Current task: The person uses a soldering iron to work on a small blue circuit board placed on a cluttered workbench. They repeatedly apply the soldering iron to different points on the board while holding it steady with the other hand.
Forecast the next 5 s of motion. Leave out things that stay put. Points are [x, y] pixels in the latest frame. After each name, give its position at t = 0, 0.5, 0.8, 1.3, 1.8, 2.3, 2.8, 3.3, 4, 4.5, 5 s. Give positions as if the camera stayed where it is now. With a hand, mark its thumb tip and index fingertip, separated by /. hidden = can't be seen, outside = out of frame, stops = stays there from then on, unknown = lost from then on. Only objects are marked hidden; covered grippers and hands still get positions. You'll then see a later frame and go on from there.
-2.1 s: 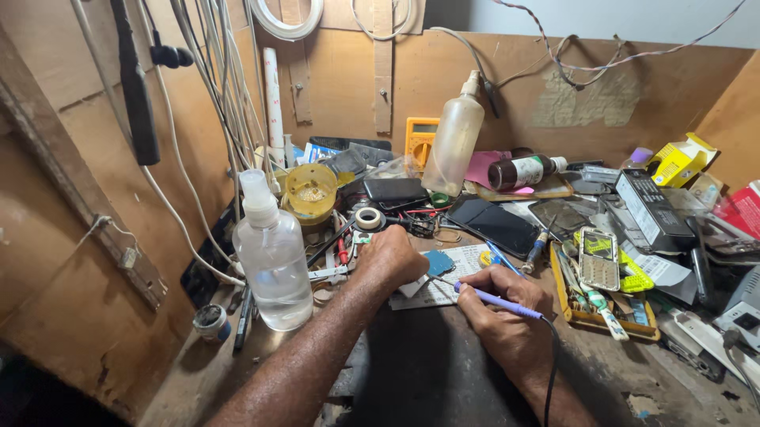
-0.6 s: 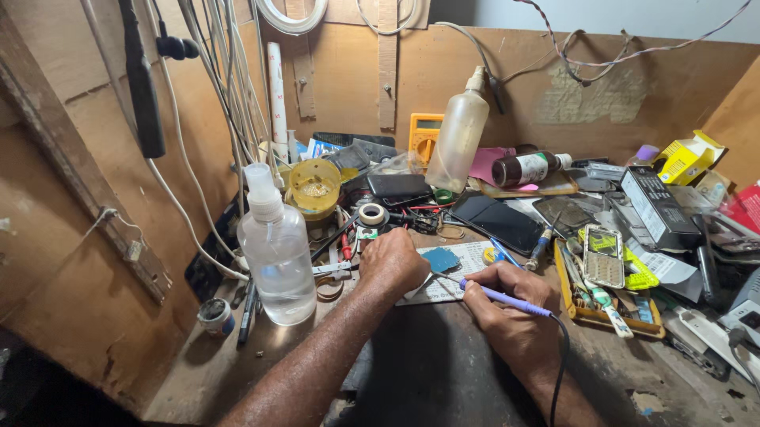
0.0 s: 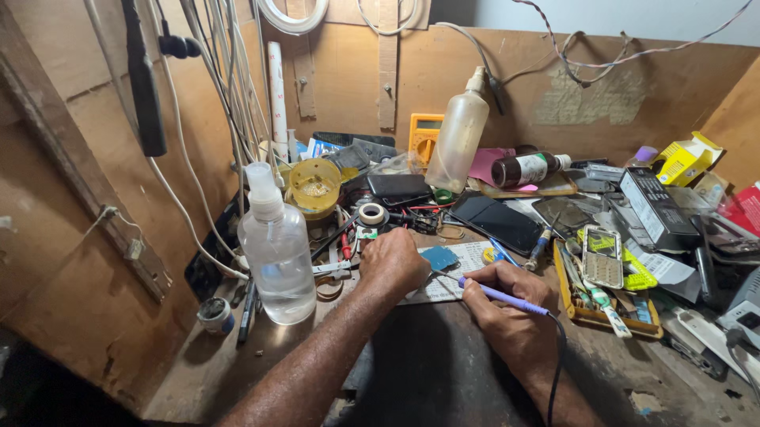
purple soldering iron: [502, 298] [504, 296] [503, 295] [532, 285] [543, 281] [511, 291] [501, 300] [504, 299] [499, 299] stops
left hand: [418, 268]/[406, 260] [419, 260]/[399, 251] [415, 261]/[397, 251] [437, 250]/[433, 248] [432, 249]/[441, 224] [415, 287]/[404, 244] [408, 279]/[396, 234] [408, 277]/[397, 231] [410, 278]/[397, 230] [410, 275]/[397, 230] [402, 274]/[398, 230]
right hand: [467, 284]/[469, 281] [469, 283]/[471, 280] [467, 282]/[470, 278] [505, 257]/[506, 253] [517, 254]/[521, 251] [475, 278]/[478, 271] [466, 290]/[469, 281] [469, 290]/[471, 280] [464, 292]/[465, 280] [468, 288]/[470, 277] [463, 291]/[464, 276]

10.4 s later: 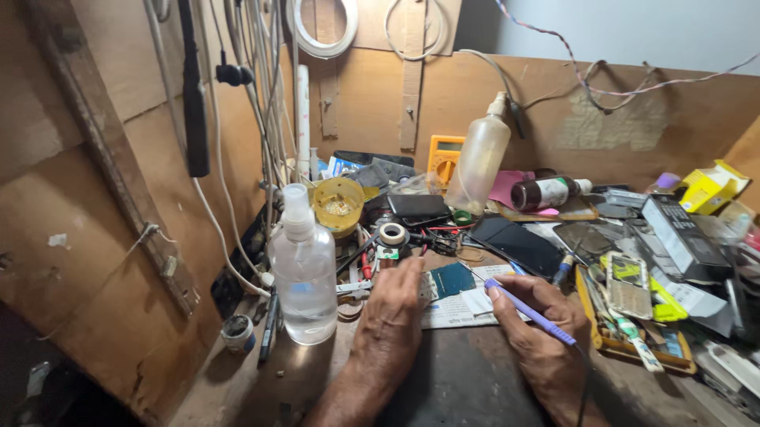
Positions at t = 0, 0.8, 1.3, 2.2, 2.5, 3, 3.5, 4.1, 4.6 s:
purple soldering iron: [528, 312] [530, 308] [513, 314] [507, 312] [512, 314] [508, 314] [509, 315] [520, 314] [515, 311]
small blue circuit board: [448, 281] [425, 266] [430, 278] [433, 279] [434, 279] [432, 278] [432, 278] [429, 273] [437, 273]
left hand: [407, 294]/[414, 256] [403, 249]/[396, 229] [414, 265]/[402, 251] [417, 267]/[405, 255] [417, 267]/[405, 255] [418, 268]/[405, 254] [417, 269]/[406, 257] [413, 264]/[404, 255] [432, 284]/[419, 252]
right hand: [494, 296]/[496, 282] [498, 287]/[502, 275] [481, 304]/[483, 289] [475, 303]/[473, 291] [477, 303]/[475, 291] [474, 305]/[475, 292] [474, 304]/[474, 291] [485, 300]/[485, 288] [479, 300]/[480, 284]

